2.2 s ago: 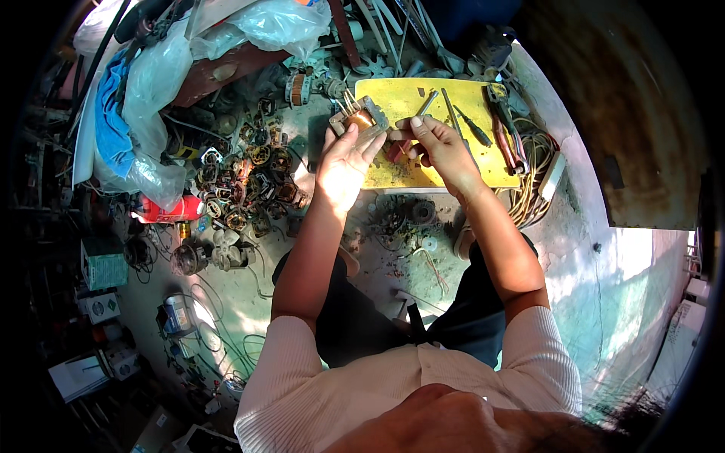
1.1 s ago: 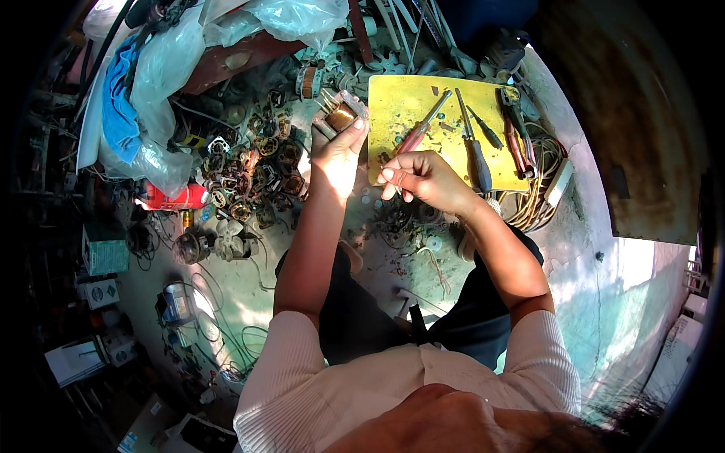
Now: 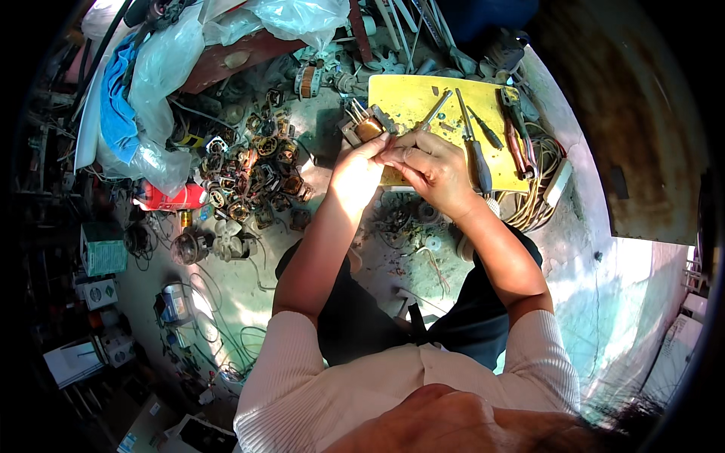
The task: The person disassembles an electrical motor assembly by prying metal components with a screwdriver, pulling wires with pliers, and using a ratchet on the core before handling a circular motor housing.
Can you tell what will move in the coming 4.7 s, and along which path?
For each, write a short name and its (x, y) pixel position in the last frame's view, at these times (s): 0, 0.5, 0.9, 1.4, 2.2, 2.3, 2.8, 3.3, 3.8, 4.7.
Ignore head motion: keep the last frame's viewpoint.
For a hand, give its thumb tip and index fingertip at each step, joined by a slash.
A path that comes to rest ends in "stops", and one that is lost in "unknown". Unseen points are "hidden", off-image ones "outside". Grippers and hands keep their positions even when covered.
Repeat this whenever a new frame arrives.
small motor core with copper coil: (367, 128) (379, 138) (371, 136) (364, 135) (371, 137) (370, 137) (371, 137) (371, 138) (369, 130) (383, 136)
left hand: (379, 137)/(382, 125) (396, 152)/(379, 122) (389, 150)/(374, 122) (374, 146)/(372, 129) (385, 146)/(378, 124) (386, 144)/(378, 123) (383, 142)/(374, 123) (382, 144)/(373, 122) (376, 145)/(373, 122) (366, 151)/(379, 138)
right hand: (396, 162)/(392, 156) (419, 136)/(425, 135) (440, 113)/(439, 119) (406, 135)/(399, 128) (392, 156)/(387, 153) (391, 158)/(387, 154) (385, 165)/(384, 160) (386, 166)/(384, 160) (409, 138)/(410, 143) (437, 118)/(426, 125)

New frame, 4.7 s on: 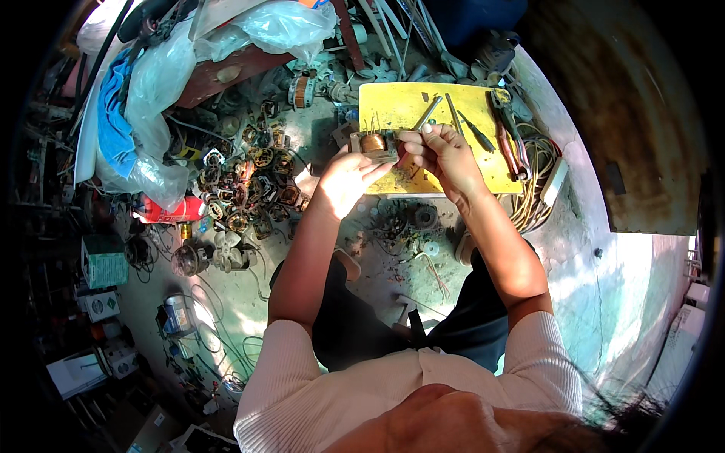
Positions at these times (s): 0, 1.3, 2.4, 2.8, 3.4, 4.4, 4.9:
small motor core with copper coil: (374, 145) (382, 150) (385, 160) (386, 163) (389, 163) (382, 155) (379, 147)
left hand: (358, 160)/(371, 147) (388, 158)/(379, 142) (363, 143)/(385, 157) (366, 142)/(390, 162) (363, 139)/(388, 166) (354, 137)/(377, 147) (341, 129)/(365, 123)
right hand: (427, 124)/(416, 132) (402, 144)/(402, 150) (394, 163)/(392, 153) (396, 157)/(393, 153) (403, 154)/(399, 155) (392, 179)/(392, 145) (397, 167)/(392, 132)

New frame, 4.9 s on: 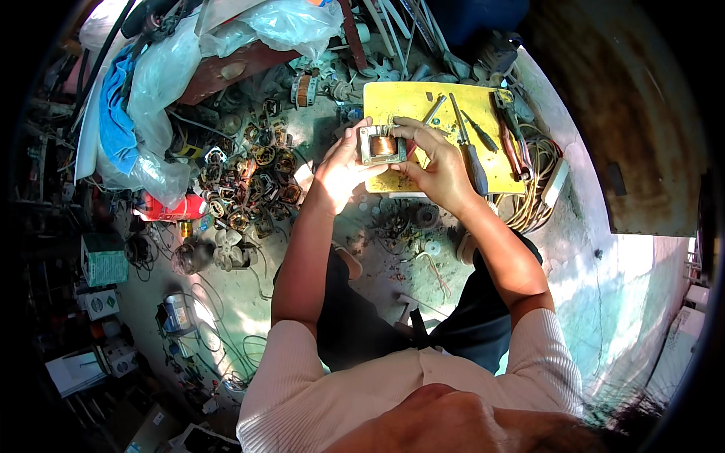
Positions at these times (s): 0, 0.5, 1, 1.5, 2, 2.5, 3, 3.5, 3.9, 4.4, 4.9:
left hand: (346, 126)/(369, 121) (352, 131)/(366, 126) (374, 149)/(371, 131) (373, 157)/(369, 139) (348, 131)/(346, 120) (379, 147)/(366, 138) (385, 153)/(376, 133) (386, 152)/(378, 133) (386, 150)/(377, 138) (377, 145)/(371, 136) (376, 146)/(369, 139)
right hand: (402, 165)/(397, 131) (402, 163)/(402, 127) (406, 162)/(401, 129) (413, 162)/(398, 135) (407, 143)/(398, 126) (424, 131)/(392, 142) (422, 132)/(392, 142) (420, 130)/(395, 148) (419, 131)/(395, 145) (413, 131)/(393, 143) (406, 138)/(389, 154)

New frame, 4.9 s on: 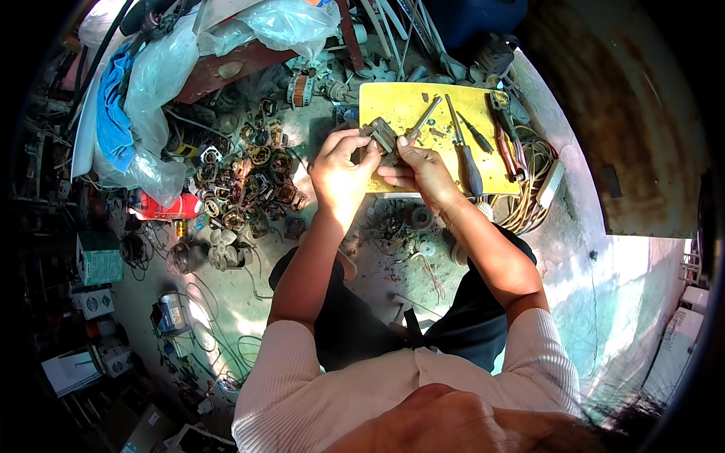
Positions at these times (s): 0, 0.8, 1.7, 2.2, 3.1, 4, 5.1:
small motor core with copper coil: (379, 139) (381, 138) (386, 137) (382, 138) (376, 139) (350, 136) (334, 140)
flat screwdriver with dark blue handle: (464, 145) (464, 145) (464, 145) (464, 145) (464, 145) (455, 130) (398, 184)
left hand: (372, 146)/(364, 139) (372, 145)/(368, 140) (372, 137)/(367, 126) (364, 140)/(364, 136) (334, 122)/(387, 123) (319, 124)/(350, 108) (297, 123)/(330, 117)
right hand: (401, 139)/(384, 154) (400, 140)/(384, 156) (413, 131)/(388, 144) (404, 137)/(389, 158) (409, 134)/(377, 150) (419, 139)/(436, 139) (389, 176)/(372, 147)

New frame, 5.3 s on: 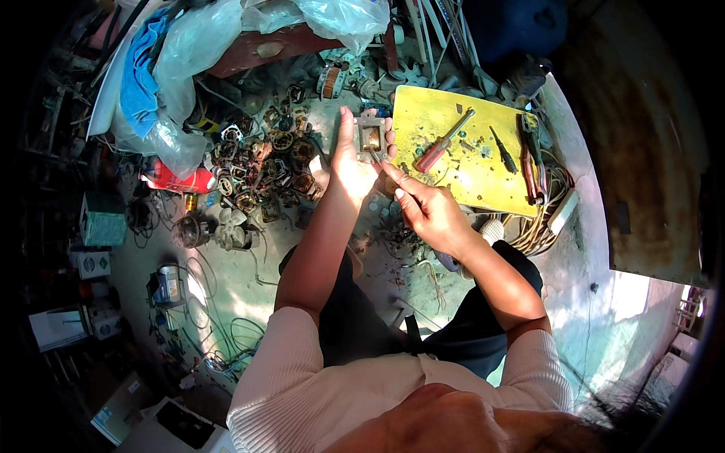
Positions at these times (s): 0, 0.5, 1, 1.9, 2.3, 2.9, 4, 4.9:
small motor core with copper coil: (370, 137) (372, 135) (378, 139) (370, 137) (388, 148) (381, 144) (375, 137) (407, 141)
flat screwdriver with dark blue handle: (413, 206) (414, 213) (416, 216) (419, 213) (436, 188) (427, 212) (479, 180) (488, 132)
left hand: (338, 112)/(371, 113) (340, 110)/(373, 111) (348, 116)/(380, 116) (338, 113)/(375, 114) (364, 115)/(399, 127) (350, 119)/(390, 122) (347, 119)/(377, 121) (386, 115)/(417, 123)
right hand: (402, 195)/(387, 165) (399, 189)/(386, 165) (399, 188)/(387, 166) (402, 190)/(388, 166) (428, 163)/(424, 135) (410, 191)/(395, 166) (470, 156)/(464, 132) (416, 164)/(425, 146)

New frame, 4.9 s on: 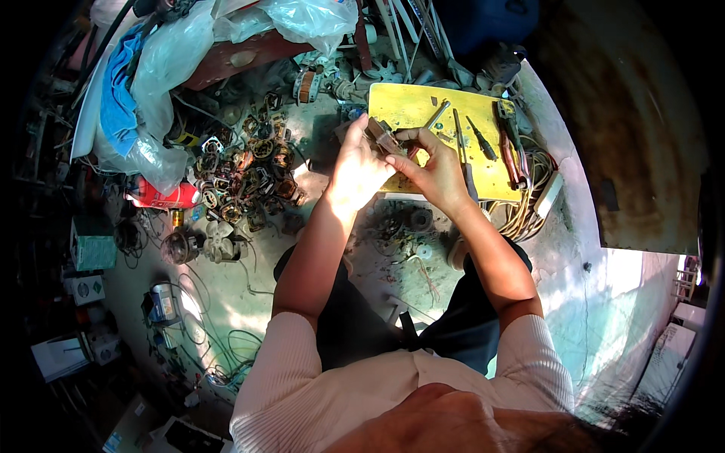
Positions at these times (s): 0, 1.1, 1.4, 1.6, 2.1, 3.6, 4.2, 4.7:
small motor core with copper coil: (383, 137) (406, 125) (406, 124) (407, 124) (406, 125) (395, 129) (384, 140) (389, 145)
left hand: (361, 114)/(392, 119) (394, 134)/(394, 125) (393, 132)/(388, 126) (391, 132)/(385, 127) (385, 131)/(384, 128) (377, 127)/(383, 118) (374, 129)/(390, 120) (376, 139)/(403, 138)
right hand: (394, 160)/(402, 141) (424, 132)/(422, 124) (428, 130)/(422, 123) (428, 127)/(421, 124) (440, 126)/(419, 127) (412, 148)/(416, 135) (397, 168)/(408, 144) (390, 177)/(410, 120)

